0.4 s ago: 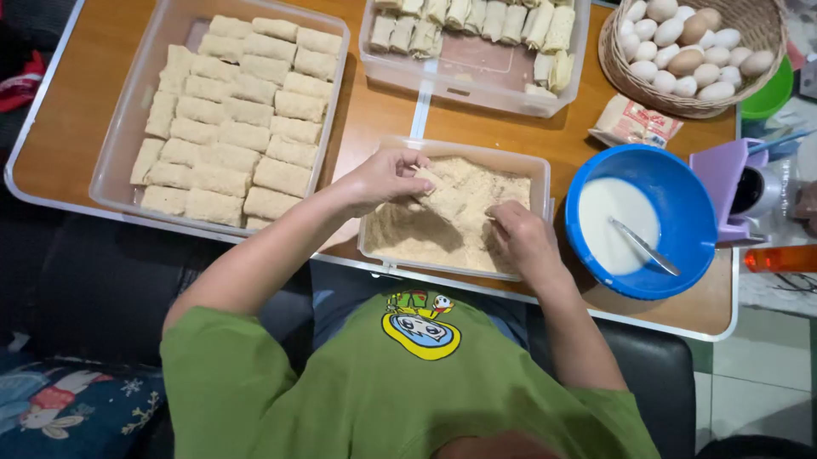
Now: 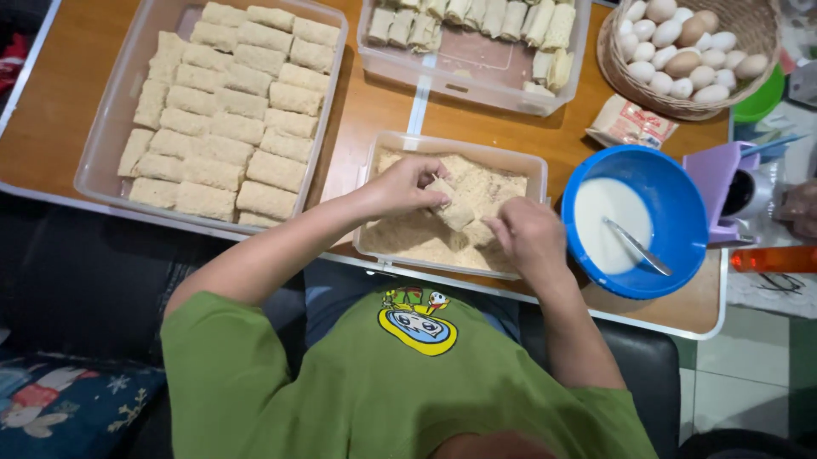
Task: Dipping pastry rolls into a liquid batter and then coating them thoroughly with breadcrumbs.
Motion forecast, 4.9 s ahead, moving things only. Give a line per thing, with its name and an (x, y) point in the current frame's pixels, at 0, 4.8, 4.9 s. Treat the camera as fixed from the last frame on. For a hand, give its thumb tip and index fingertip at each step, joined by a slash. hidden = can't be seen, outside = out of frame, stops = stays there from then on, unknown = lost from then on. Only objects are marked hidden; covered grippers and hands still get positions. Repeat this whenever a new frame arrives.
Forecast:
right hand: (490, 218)/(508, 222) (480, 220)/(479, 214) (478, 220)/(481, 218)

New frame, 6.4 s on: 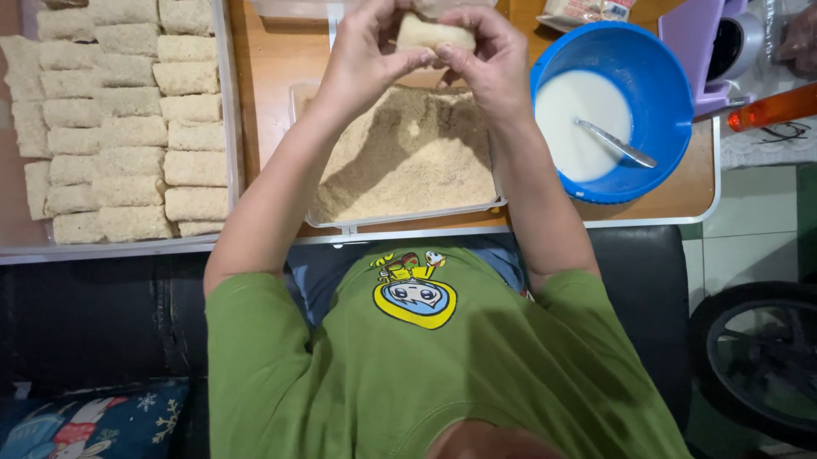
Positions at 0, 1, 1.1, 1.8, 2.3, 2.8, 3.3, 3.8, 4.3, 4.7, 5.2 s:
pale pastry roll: (435, 37) (444, 64) (445, 59) (439, 70) (425, 89) (415, 103) (434, 109) (563, 89) (566, 89) (564, 94) (559, 91)
metal fork: (617, 143) (617, 143) (617, 143) (617, 143) (617, 143) (617, 143) (602, 136) (592, 131) (592, 157) (597, 129) (596, 129)
left hand: (431, 50)/(424, 16) (422, 48)/(423, 25) (427, 61)/(425, 32) (421, 62)/(429, 57) (396, 79)/(396, 68) (393, 102)/(394, 83) (421, 109)/(428, 82) (551, 81)/(577, 61) (556, 76)/(584, 61) (559, 81)/(587, 69) (553, 77)/(582, 64)
right hand: (441, 47)/(446, 22) (447, 69)/(450, 52) (448, 64)/(452, 48) (444, 79)/(450, 62) (460, 86)/(460, 64) (458, 108)/(457, 98) (569, 116)/(568, 112) (610, 141)/(598, 134) (601, 166)/(592, 154) (621, 148)/(614, 148) (616, 147)/(610, 140)

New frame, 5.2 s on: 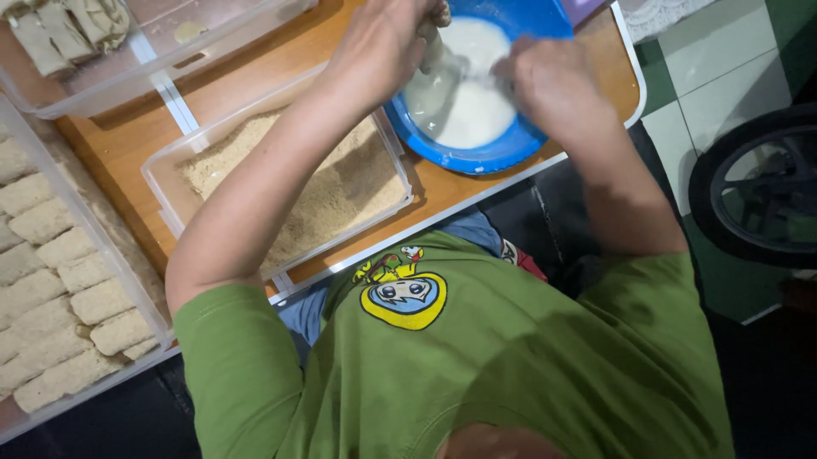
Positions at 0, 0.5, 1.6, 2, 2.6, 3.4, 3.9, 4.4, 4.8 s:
pale pastry roll: (431, 50) (452, 86) (450, 82) (448, 101) (449, 95) (466, 95) (450, 121) (452, 110) (468, 97)
metal fork: (485, 75) (515, 75) (515, 62) (504, 77) (490, 113) (515, 99) (490, 115) (480, 133) (503, 104)
left hand: (416, 39)/(438, 14) (444, 69)/(463, 59) (423, 122)/(448, 89) (419, 152)/(452, 95) (421, 139)/(431, 86) (427, 152)/(439, 98) (430, 149)/(437, 99) (423, 151)/(434, 100) (425, 154)/(437, 100)
right hand: (523, 76)/(515, 71) (552, 72)/(547, 73) (560, 95)/(544, 82) (549, 102)/(534, 90) (537, 124)/(525, 121) (550, 106)/(542, 102) (536, 126)/(527, 121) (513, 142)/(506, 141) (547, 119)/(538, 119)

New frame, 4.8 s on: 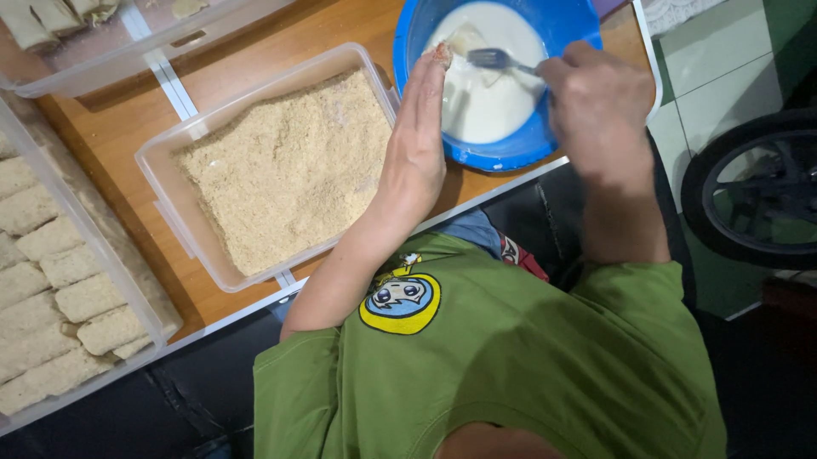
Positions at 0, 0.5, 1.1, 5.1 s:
metal fork: (513, 64) (542, 47) (531, 49) (492, 73)
right hand: (562, 83)/(552, 81) (594, 66)/(582, 57) (573, 69)/(563, 62) (526, 76)/(524, 80)

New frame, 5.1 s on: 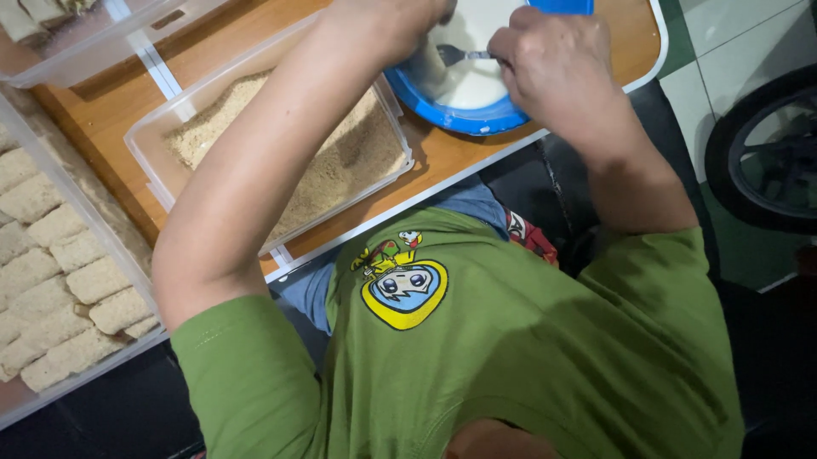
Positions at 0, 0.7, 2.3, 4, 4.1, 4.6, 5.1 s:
pale pastry roll: hidden (442, 90) (478, 12) outside (414, 4) (268, 116) (288, 106)
metal fork: (474, 55) (491, 80) (438, 45) stops
right hand: (508, 57)/(507, 61) (536, 77)/(530, 77) (484, 36)/(499, 7) (460, 26)/outside (419, 31)/outside (295, 100)/(277, 84) (353, 140)/(326, 97)

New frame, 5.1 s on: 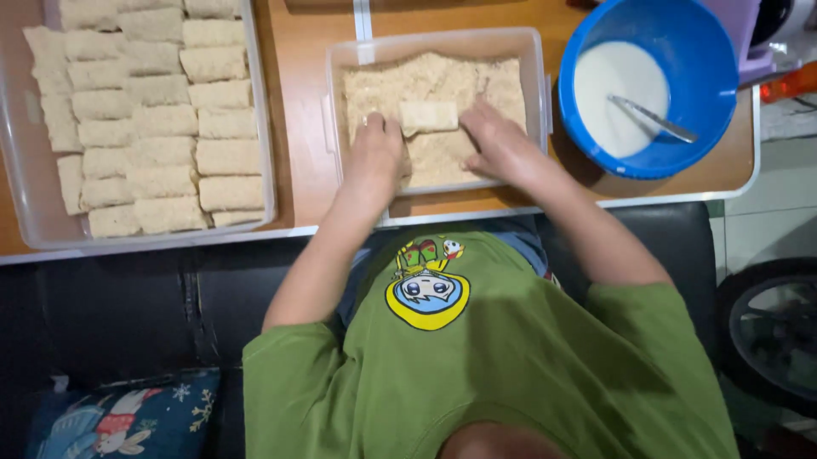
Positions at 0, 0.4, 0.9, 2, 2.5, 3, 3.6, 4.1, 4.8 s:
pale pastry roll: (429, 116) (436, 124) (432, 142) (429, 133) (427, 142) (441, 151) (441, 151) (428, 145) (435, 132)
left hand: (402, 166)/(391, 130) (403, 148)/(403, 127) (419, 152)/(419, 134) (413, 148)/(414, 106) (417, 160)/(402, 99) (423, 194)/(394, 123) (400, 169)/(381, 104) (416, 156)/(418, 115) (393, 130)/(386, 91)
right hand: (467, 166)/(466, 122) (473, 145)/(470, 126) (446, 152)/(446, 138) (447, 135)/(438, 121) (431, 147)/(428, 133) (480, 190)/(495, 134) (474, 166)/(477, 148) (452, 151)/(434, 122) (480, 105)/(468, 91)

